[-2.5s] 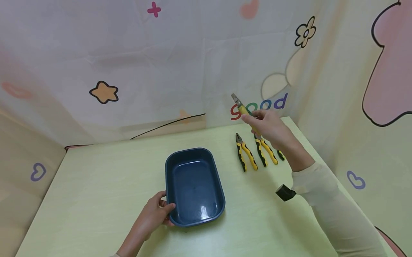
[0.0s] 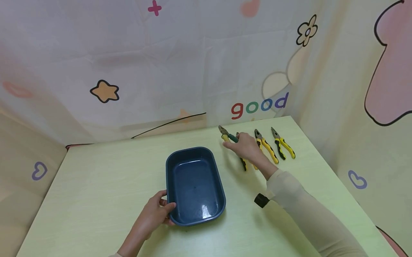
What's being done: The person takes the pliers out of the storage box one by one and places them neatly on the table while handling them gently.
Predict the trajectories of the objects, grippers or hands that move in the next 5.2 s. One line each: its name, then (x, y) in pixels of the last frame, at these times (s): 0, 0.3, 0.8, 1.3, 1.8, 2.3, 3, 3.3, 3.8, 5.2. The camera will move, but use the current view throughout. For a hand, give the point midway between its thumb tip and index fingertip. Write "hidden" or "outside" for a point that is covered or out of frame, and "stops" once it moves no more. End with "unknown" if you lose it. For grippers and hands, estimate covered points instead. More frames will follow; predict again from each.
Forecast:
green and yellow handled pliers: (229, 137) (227, 139) (225, 142) (225, 144) (223, 145) (223, 145) (223, 146) stops
right hand: (231, 140) (229, 142) (226, 148) (226, 150) (225, 151) stops

